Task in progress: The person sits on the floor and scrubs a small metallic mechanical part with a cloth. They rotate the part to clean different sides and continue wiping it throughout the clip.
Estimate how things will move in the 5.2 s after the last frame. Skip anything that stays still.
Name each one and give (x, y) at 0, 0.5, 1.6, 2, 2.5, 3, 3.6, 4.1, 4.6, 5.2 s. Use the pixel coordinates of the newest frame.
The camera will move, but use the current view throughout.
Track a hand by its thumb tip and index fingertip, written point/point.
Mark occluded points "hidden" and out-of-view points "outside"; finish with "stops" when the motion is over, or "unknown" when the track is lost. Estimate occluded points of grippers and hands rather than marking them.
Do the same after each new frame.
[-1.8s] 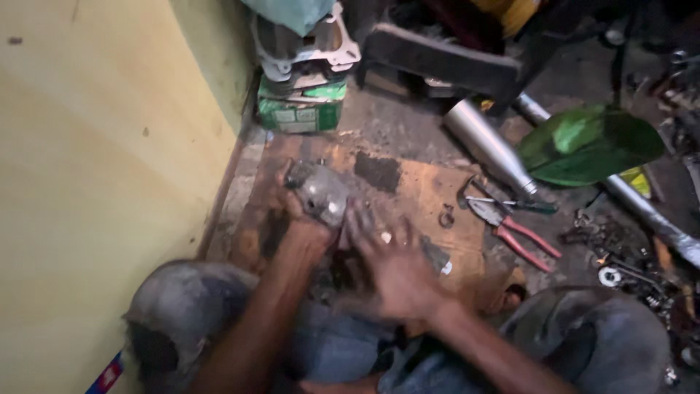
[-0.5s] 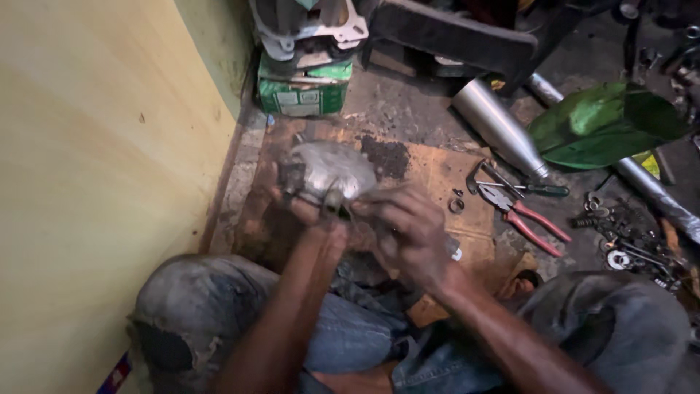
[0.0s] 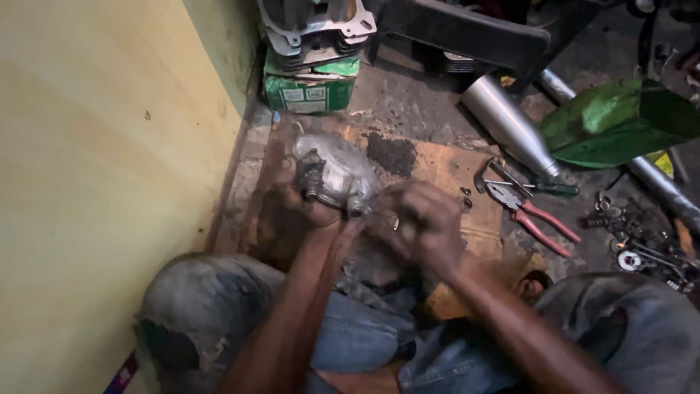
domed silver metal engine cover: (331, 171) (339, 170) (337, 177) (363, 185) (361, 178) (363, 180) (420, 172) (402, 191) (389, 186) (389, 189)
small dark piece of abrasive cloth: (380, 217) (387, 211) (399, 205) (384, 202) (377, 201) (388, 207) (471, 147) (438, 151) (414, 174) (406, 179)
left hand: (267, 169)/(318, 140) (274, 169)/(325, 145) (272, 145)/(324, 140) (331, 124)/(370, 149) (337, 136)/(375, 142) (333, 141)/(361, 149) (379, 193)/(374, 164) (396, 247)/(408, 197) (401, 238)/(404, 170) (397, 243)/(405, 164)
right hand: (401, 206)/(381, 206) (419, 206)/(399, 200) (401, 197)/(401, 193) (376, 204)/(382, 202) (373, 201)/(386, 204) (380, 206)/(392, 210) (473, 137)/(477, 140) (433, 145)/(433, 149) (436, 175)/(417, 170) (438, 175)/(418, 183)

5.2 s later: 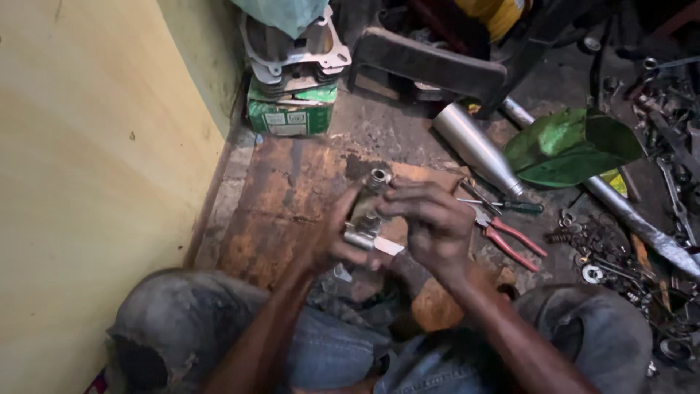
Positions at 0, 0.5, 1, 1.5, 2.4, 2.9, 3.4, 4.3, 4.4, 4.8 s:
domed silver metal engine cover: (369, 210) (371, 210) (370, 211) (371, 213) (376, 213) (383, 220) (386, 227) (368, 220) (380, 230) (363, 210)
small dark piece of abrasive cloth: (384, 200) (382, 202) (393, 201) (410, 183) (405, 201) (411, 191) (400, 182) (399, 199) (404, 177) (421, 187)
left hand: (376, 261)/(384, 186) (384, 259)/(383, 181) (382, 261)/(377, 175) (376, 260)/(383, 197) (393, 261)/(377, 164) (389, 265)/(385, 173) (388, 274)/(385, 185) (370, 265)/(380, 191) (374, 276)/(389, 196) (372, 257)/(364, 170)
right hand: (414, 196)/(395, 204) (419, 202)/(397, 201) (421, 193)/(398, 205) (423, 191)/(400, 189) (403, 190)/(402, 209) (412, 176)/(414, 195) (409, 170)/(413, 188) (404, 189)/(410, 204) (402, 182)/(408, 198) (424, 174)/(421, 179)

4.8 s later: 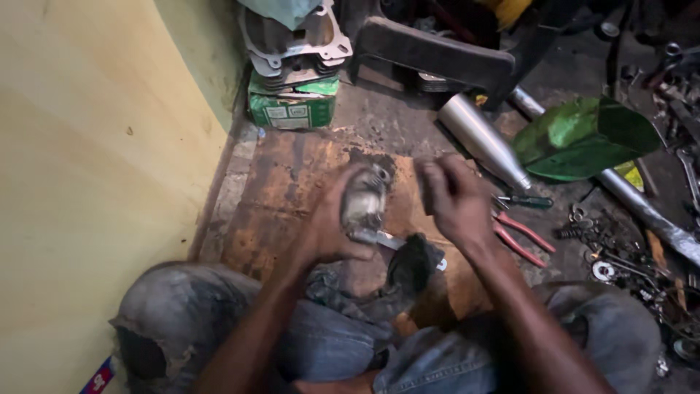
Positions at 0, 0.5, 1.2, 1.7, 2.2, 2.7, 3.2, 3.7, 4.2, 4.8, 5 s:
domed silver metal engine cover: (365, 204) (362, 193) (361, 194) (351, 187) (341, 181) (341, 177) (344, 180) (345, 176) (343, 177) (349, 184) (353, 188)
small dark piece of abrasive cloth: (424, 181) (385, 211) (399, 199) (405, 189) (375, 207) (402, 198) (381, 210) (381, 211) (415, 185) (386, 192) (386, 195)
left hand: (374, 251)/(367, 164) (389, 251)/(364, 151) (380, 248)/(364, 152) (373, 233)/(350, 152) (376, 225)/(327, 144) (390, 202)/(307, 133) (389, 201)/(320, 138) (391, 205)/(324, 136) (379, 204)/(313, 133) (384, 214)/(316, 147) (387, 222)/(319, 152)
right hand: (428, 168)/(425, 173) (403, 212)/(388, 209) (428, 203)/(408, 195) (432, 196)/(411, 189) (406, 217)/(389, 207) (431, 204)/(423, 200) (402, 218)/(404, 225) (402, 213)/(403, 217) (429, 192)/(421, 185) (412, 205)/(383, 196) (411, 201)/(388, 197)

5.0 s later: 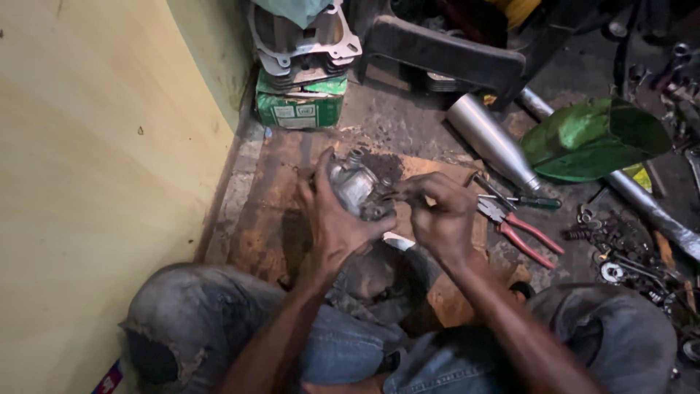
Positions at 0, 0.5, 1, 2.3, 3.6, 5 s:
domed silver metal engine cover: (357, 188) (369, 191) (368, 203) (365, 190) (358, 190) (363, 193)
small dark piece of abrasive cloth: (390, 195) (415, 184) (389, 209) (397, 202) (391, 213) (400, 197)
left hand: (390, 223)/(322, 153) (394, 218)/(352, 165) (392, 258)/(358, 169) (390, 234)/(350, 152) (370, 226)/(356, 147) (382, 240)/(360, 155)
right hand: (415, 201)/(392, 197) (420, 188)/(418, 178) (390, 214)/(393, 210) (403, 209)/(410, 206) (395, 203)/(403, 212) (416, 203)/(397, 200)

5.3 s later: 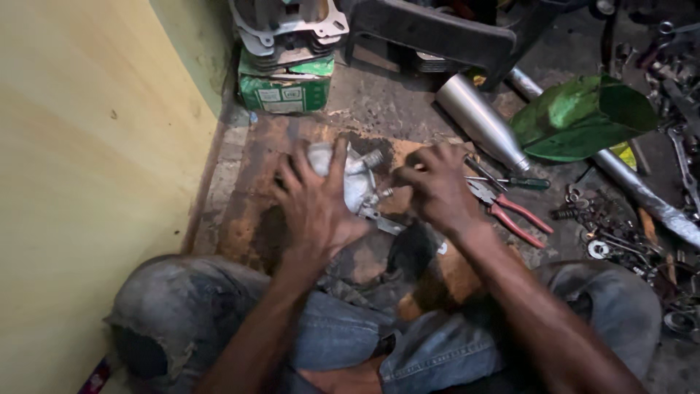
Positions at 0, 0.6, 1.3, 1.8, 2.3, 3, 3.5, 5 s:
domed silver metal engine cover: (348, 180) (353, 180) (371, 189) (369, 199) (346, 174) (390, 212) (368, 209) (367, 239)
small dark piece of abrasive cloth: (388, 183) (387, 181) (390, 154) (406, 141) (390, 176) (391, 177) (373, 191) (376, 200)
left hand: (365, 224)/(340, 136) (382, 230)/(341, 135) (401, 220)/(328, 150) (339, 152)/(363, 168) (304, 154)/(333, 154) (384, 224)/(373, 176) (365, 212)/(370, 200) (376, 231)/(368, 207)
right hand: (415, 187)/(392, 180) (405, 180)/(394, 175) (399, 147)/(395, 151) (413, 134)/(406, 138) (397, 163)/(395, 162) (394, 179)/(391, 161) (374, 189)/(376, 184) (387, 204)/(371, 187)

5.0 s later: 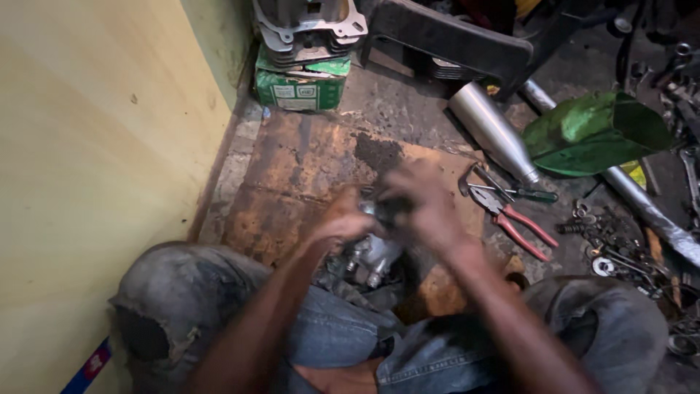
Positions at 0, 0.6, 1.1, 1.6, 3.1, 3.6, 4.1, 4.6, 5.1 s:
domed silver metal engine cover: (374, 243) (373, 235) (388, 244) (374, 234) (376, 242) (377, 239) (375, 239) (367, 248) (372, 244)
small dark piece of abrasive cloth: (387, 205) (382, 180) (399, 162) (401, 182) (386, 189) (392, 185) (380, 195) (380, 208) (379, 202)
left hand: (383, 236)/(377, 212) (386, 232)/(387, 208) (391, 259)/(396, 225) (376, 229)/(379, 205) (385, 230)/(390, 214) (383, 230)/(384, 203) (380, 227)/(383, 227) (371, 235)/(379, 227) (376, 230)/(385, 208)
right hand: (398, 210)/(383, 192) (391, 172)/(392, 167) (394, 162)/(406, 163) (393, 171)/(401, 164) (393, 201)/(385, 191) (389, 196)/(388, 189) (385, 197)/(381, 188) (377, 216)/(374, 202) (384, 204)/(377, 190)

